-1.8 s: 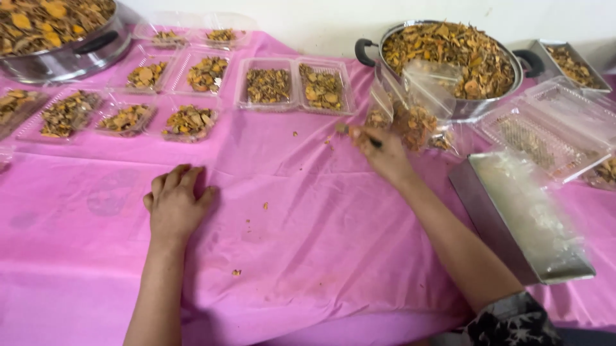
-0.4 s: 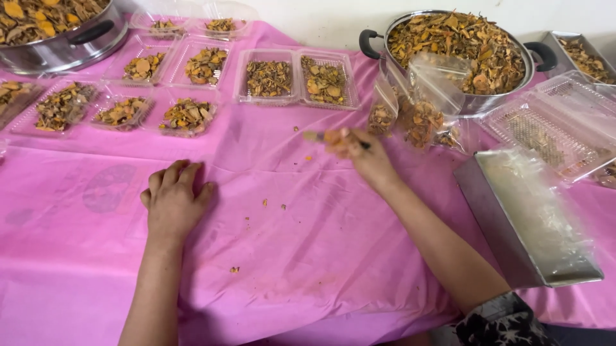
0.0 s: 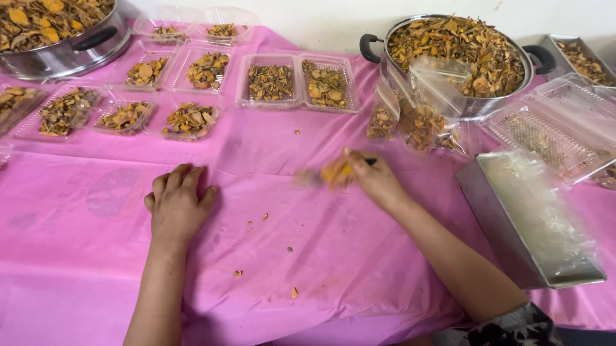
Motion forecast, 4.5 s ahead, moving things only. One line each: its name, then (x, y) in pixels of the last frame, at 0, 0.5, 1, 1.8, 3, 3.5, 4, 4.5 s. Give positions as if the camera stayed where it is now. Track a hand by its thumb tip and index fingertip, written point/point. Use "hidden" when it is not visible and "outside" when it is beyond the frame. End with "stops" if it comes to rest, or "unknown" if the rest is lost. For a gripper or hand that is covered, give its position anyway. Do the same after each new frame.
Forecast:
yellow-handled paintbrush: (335, 171) (310, 149) (287, 209) (353, 306) (383, 320) (412, 330) outside outside
left hand: (214, 190)/(202, 170) (214, 190)/(202, 168) (212, 190)/(200, 169) (214, 186)/(203, 165) (215, 182)/(205, 163) (210, 177)/(206, 164) stops
right hand: (343, 146)/(330, 169) (328, 113)/(313, 140) (294, 176)/(284, 203) (388, 322)/(358, 319) (398, 338)/(386, 338) (405, 338)/(394, 317) outside outside

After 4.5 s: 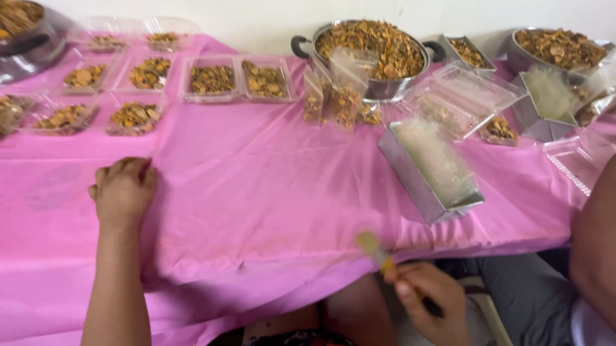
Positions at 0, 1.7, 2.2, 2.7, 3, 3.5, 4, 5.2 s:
yellow-handled paintbrush: (397, 274) hidden hidden hidden hidden (437, 307) (353, 180) (340, 175)
open clear clamshell container of dried slices: (237, 79) (234, 79) (235, 90) (241, 137) (263, 177) (286, 185) stops
left hand: (152, 171)/(145, 163) (237, 98)/(237, 100) (235, 118)/(235, 119) (238, 164)/(241, 161) (274, 208)/(266, 214) (228, 192)/(220, 179) (220, 209)/(213, 195) (225, 212)/(217, 194)

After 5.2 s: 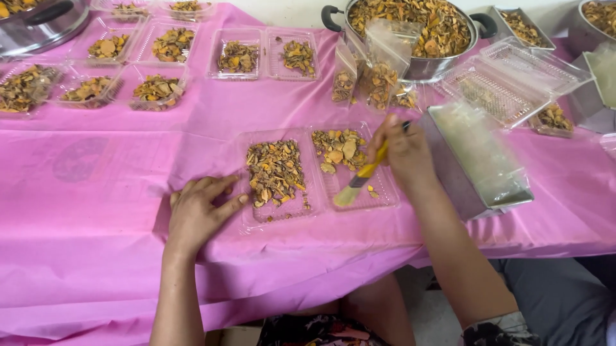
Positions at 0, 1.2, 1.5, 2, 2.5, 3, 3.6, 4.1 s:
yellow-handled paintbrush: (372, 165) (303, 147) (278, 171) (289, 174) (303, 180) (313, 165) (299, 158) (300, 144)
right hand: (391, 111)/(375, 147) (314, 96)/(304, 132) (281, 123)/(278, 156) (294, 123)/(287, 161) (289, 135)/(296, 163) (301, 130)/(307, 157) (287, 128)/(295, 153) (303, 133)/(297, 145)

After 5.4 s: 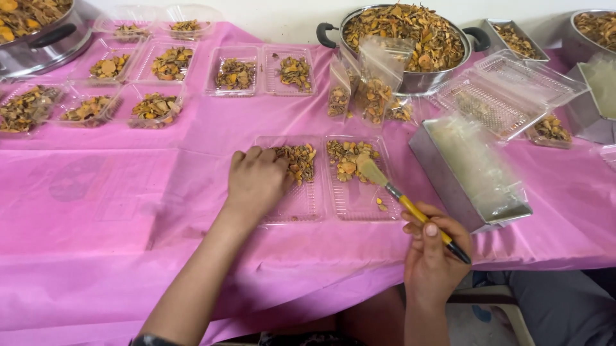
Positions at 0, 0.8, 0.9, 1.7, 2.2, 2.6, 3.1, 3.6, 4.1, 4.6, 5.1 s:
yellow-handled paintbrush: (411, 208) (422, 216) (383, 199) (309, 151) (315, 146) (320, 153) (346, 152) (327, 155) (342, 150) (369, 153) (366, 156)
curved dried turmeric slice: hidden (302, 130) (295, 129) (274, 121) (262, 116) (257, 114) (282, 202) stops
small dried turmeric slice: hidden hidden hidden hidden hidden hidden hidden (283, 133) (284, 127) (284, 214) (281, 214)
left hand: (290, 170)/(277, 171) (304, 141)/(310, 132) (298, 140)/(306, 131) (287, 129)/(291, 118) (275, 133)/(277, 106) (271, 122)/(266, 101) (295, 161)/(297, 155) (291, 144)/(295, 140) (286, 132)/(293, 125) (294, 214)/(296, 209) (302, 177)/(298, 170)
right hand: (428, 227)/(432, 219) (439, 231)/(452, 231) (396, 213)/(407, 212) (310, 160)/(320, 159) (319, 158)/(330, 158) (316, 159)/(326, 156) (350, 156)/(360, 157) (332, 161)/(341, 159) (350, 154)/(358, 155) (381, 159)/(392, 159) (378, 159)/(387, 160)

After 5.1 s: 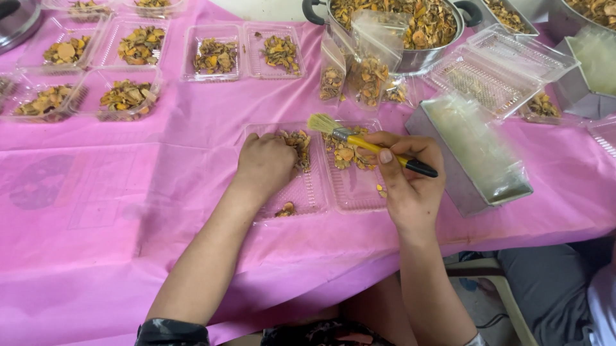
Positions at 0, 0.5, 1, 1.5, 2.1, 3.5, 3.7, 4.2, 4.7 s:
yellow-handled paintbrush: (371, 146) (372, 151) (338, 146) (337, 147) (341, 142) (346, 151) (342, 150) (338, 151) (397, 139)
small dried turmeric slice: hidden hidden (283, 123) (280, 118) (282, 123) (312, 205) stops
thin dried turmeric slice: hidden hidden hidden hidden hidden (284, 118) (278, 113) (276, 113) (300, 201)
left hand: (294, 169)/(289, 161) (292, 166)/(288, 161) (284, 134)/(288, 126) (278, 128)/(282, 121) (284, 130)/(285, 120) (284, 134)/(290, 131) (281, 121)/(285, 120) (275, 123)/(277, 114) (286, 150)/(281, 138)
right hand: (384, 150)/(393, 150) (384, 152)/(394, 153) (347, 156)/(356, 153) (345, 150)/(354, 149) (348, 144)/(358, 142) (357, 158)/(369, 157) (352, 156)/(361, 156) (353, 145)/(362, 145) (417, 139)/(423, 140)

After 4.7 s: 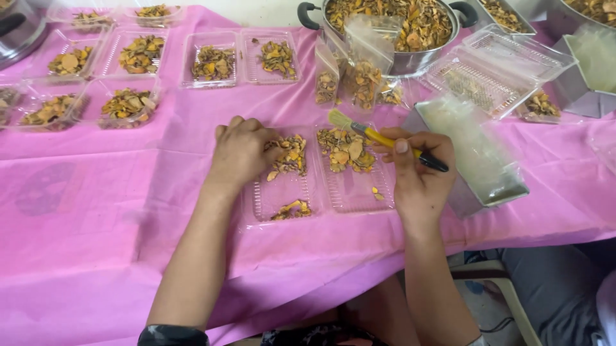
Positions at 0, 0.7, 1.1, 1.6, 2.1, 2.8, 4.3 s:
yellow-handled paintbrush: (387, 141) (362, 148) (328, 139) (320, 147) (314, 143) (349, 146) (354, 151)
orange dried turmeric slice: hidden (281, 131) (271, 119) (262, 112) (261, 113) (275, 195) hidden
left hand: (281, 154)/(277, 142) (280, 133)/(280, 125) (278, 121)/(278, 112) (264, 111)/(262, 105) (262, 113)/(263, 109) (281, 193)/(285, 188) (279, 141)/(282, 133)
right hand: (406, 141)/(413, 143) (374, 146)/(381, 145) (342, 140)/(345, 140) (322, 144)/(315, 140) (324, 150)/(317, 149) (356, 140)/(343, 140) (365, 143)/(354, 147)

